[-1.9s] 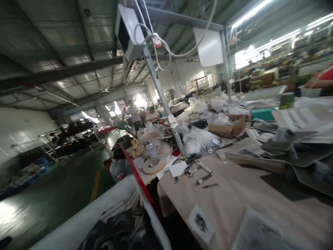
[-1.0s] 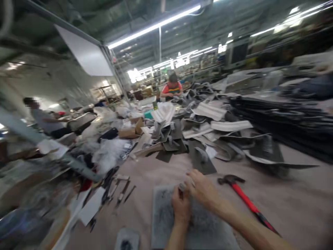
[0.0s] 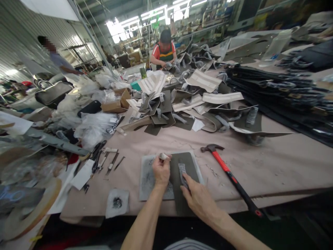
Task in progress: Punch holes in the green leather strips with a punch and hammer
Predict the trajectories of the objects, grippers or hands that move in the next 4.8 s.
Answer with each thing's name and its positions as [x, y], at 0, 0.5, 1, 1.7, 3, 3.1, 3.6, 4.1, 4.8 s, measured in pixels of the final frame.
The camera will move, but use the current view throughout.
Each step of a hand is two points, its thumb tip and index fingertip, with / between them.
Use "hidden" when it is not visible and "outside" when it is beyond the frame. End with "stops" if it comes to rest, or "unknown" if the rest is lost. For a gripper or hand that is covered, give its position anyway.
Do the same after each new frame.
metal hole punch: [163, 158] [176, 155] [178, 155] [181, 157] [163, 149] [167, 152] [174, 159] [175, 157] [176, 160]
green leather strip with wrapped handle: [184, 181] [187, 184] [188, 185] [188, 185] [185, 188] [185, 190] [187, 191] [186, 185] [186, 187]
left hand: [168, 156]/[166, 156] [180, 156]/[179, 154] [181, 157]/[181, 156] [181, 160]/[184, 159] [170, 151]/[168, 150] [174, 154]/[172, 154] [178, 160]/[178, 160] [180, 159]/[178, 159] [180, 162]/[180, 161]
right hand: [185, 187]/[182, 174] [198, 176]/[198, 169] [223, 176]/[225, 176] unknown

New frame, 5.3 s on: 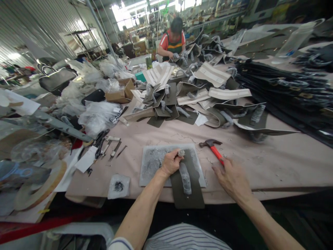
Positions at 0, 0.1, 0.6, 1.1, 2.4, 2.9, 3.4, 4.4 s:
red and black claw hammer: [224, 164] [225, 165] [215, 156] [202, 164] [230, 173] stops
metal hole punch: [181, 153] [178, 152] [180, 154] [179, 156] [166, 148] [169, 148] stops
green leather strip with wrapped handle: [260, 132] [260, 132] [260, 132] [260, 132] [260, 132] [260, 132] [247, 132] [183, 175]
left hand: [181, 157]/[183, 155] [180, 156]/[183, 155] [180, 157]/[183, 157] [180, 157]/[183, 156] [171, 149]/[173, 149] [174, 148]/[173, 148] stops
right hand: [214, 167]/[217, 162] [221, 168]/[223, 166] [209, 162]/[215, 169] [209, 164]/[215, 171] unknown

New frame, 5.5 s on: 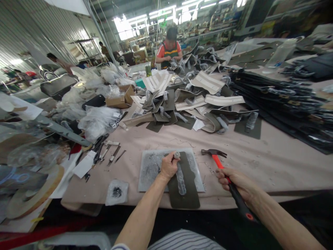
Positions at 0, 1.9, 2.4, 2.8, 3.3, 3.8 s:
metal hole punch: [177, 156] hidden [174, 149] [177, 152] [178, 154] [180, 156]

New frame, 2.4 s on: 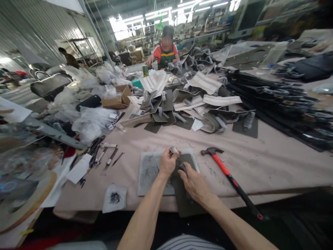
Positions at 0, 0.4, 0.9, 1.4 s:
metal hole punch: [174, 151] [178, 154] [178, 155] [180, 157]
left hand: [180, 153]/[177, 152] [182, 156]/[181, 155] [182, 159]/[183, 157] [182, 160]/[184, 159]
right hand: [181, 171]/[182, 165] [183, 175]/[184, 170] [193, 175]/[191, 168] [221, 169]/[223, 175]

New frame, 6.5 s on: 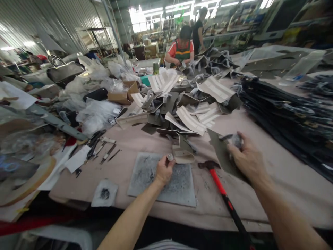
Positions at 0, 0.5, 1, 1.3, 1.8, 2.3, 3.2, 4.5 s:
red and black claw hammer: [222, 192] [222, 192] [222, 192] [222, 192] [222, 192] [223, 196] [237, 181] [223, 205]
metal hole punch: [170, 158] [158, 158] [168, 166] [169, 166] [170, 167] [172, 169] [174, 171] [156, 158]
green leather strip with wrapped handle: [206, 177] [173, 202] [173, 199] [174, 198] [174, 198] [175, 200] [175, 200] [178, 205]
left hand: [174, 160]/[173, 159] [163, 160]/[160, 156] [173, 169]/[172, 167] [174, 170]/[172, 167] [174, 170]/[174, 168] [174, 173]/[176, 173] [174, 175]/[177, 174] [162, 162]/[160, 159]

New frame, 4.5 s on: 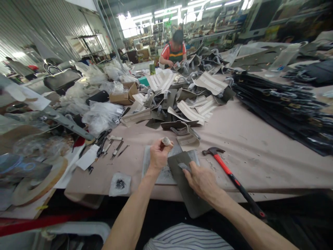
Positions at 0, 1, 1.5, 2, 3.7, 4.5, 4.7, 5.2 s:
red and black claw hammer: [229, 174] [228, 172] [225, 153] [239, 141] [227, 168] stops
metal hole punch: [166, 142] [176, 153] [180, 155] [180, 157] [171, 151] [149, 151] [159, 147] [174, 153]
green leather strip with wrapped handle: [187, 137] [187, 137] [187, 137] [187, 137] [186, 137] [180, 169] [180, 182] [184, 183]
left hand: [173, 144]/[170, 143] [180, 155]/[179, 154] [181, 159]/[183, 158] [181, 160]/[184, 158] [174, 152]/[174, 154] [155, 149]/[155, 149] [164, 147]/[162, 146] [179, 154]/[177, 153]
right hand: [186, 170]/[190, 171] [225, 172]/[229, 175] [215, 158]/[218, 166] [215, 157]/[219, 166] [173, 146]/[175, 138] [192, 175]/[181, 170] [189, 195]/[180, 186] [196, 187]/[185, 186]

